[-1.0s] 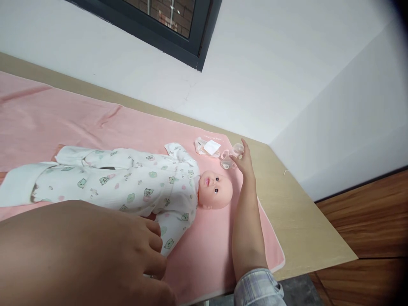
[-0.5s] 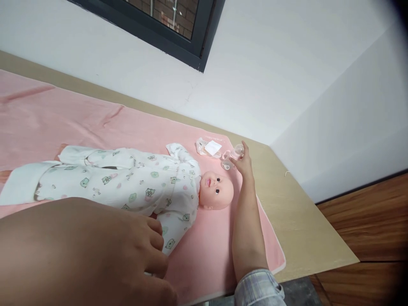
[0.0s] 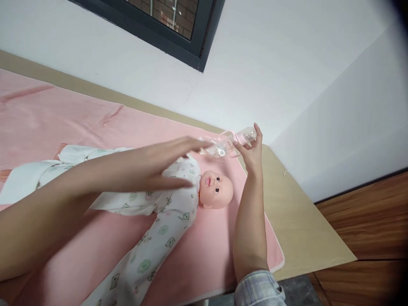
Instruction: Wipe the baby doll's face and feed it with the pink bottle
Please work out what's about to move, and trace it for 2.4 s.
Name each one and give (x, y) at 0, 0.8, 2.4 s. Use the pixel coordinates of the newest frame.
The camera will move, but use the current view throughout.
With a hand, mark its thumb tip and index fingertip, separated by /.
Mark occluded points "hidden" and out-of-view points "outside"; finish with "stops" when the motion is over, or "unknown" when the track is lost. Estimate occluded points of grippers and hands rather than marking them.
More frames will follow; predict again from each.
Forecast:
pink baby bottle with handles: (235, 142) (190, 136) (124, 132)
clear bottle cap: (249, 134) (210, 126) hidden
left hand: (192, 169)/(208, 136) (192, 143)/(192, 122) (131, 135)/(120, 110)
right hand: (233, 143)/(255, 124) (195, 136)/(214, 109) (231, 159)/(236, 158)

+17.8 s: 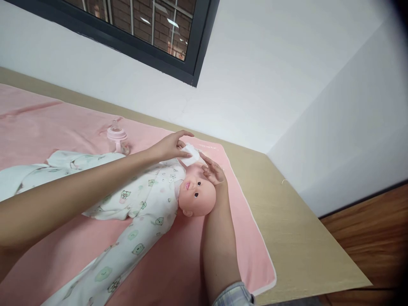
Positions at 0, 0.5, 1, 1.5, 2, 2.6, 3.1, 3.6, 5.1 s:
white wipe: (190, 155) (181, 161) (175, 183) (180, 190) (178, 188) (182, 186) (185, 183) (184, 177) (182, 174)
left hand: (192, 156)/(194, 140) (182, 162)/(179, 162) (179, 177)/(177, 180) (179, 185)/(182, 190) (178, 184)/(180, 189) (176, 180)/(184, 185) (177, 174)/(187, 181) (184, 167)/(191, 173) (187, 173)/(185, 172)
right hand: (209, 164)/(201, 156) (201, 162)/(195, 158) (198, 162)/(193, 159) stops

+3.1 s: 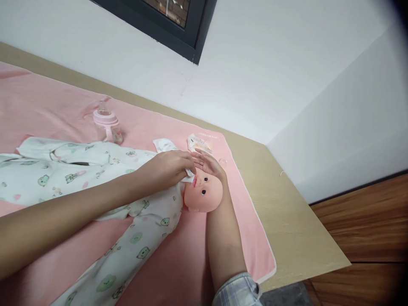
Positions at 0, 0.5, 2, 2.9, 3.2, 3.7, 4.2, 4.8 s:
white wipe: (188, 177) (188, 171) (186, 168) (189, 177) (190, 176) (183, 177) (181, 175) (184, 172)
left hand: (182, 169)/(193, 176) (190, 162)/(198, 168) (194, 168)/(191, 167) (192, 177)/(196, 178) (192, 176)/(197, 178) (191, 182)/(193, 185) (185, 181)/(189, 184) (187, 174)/(190, 179)

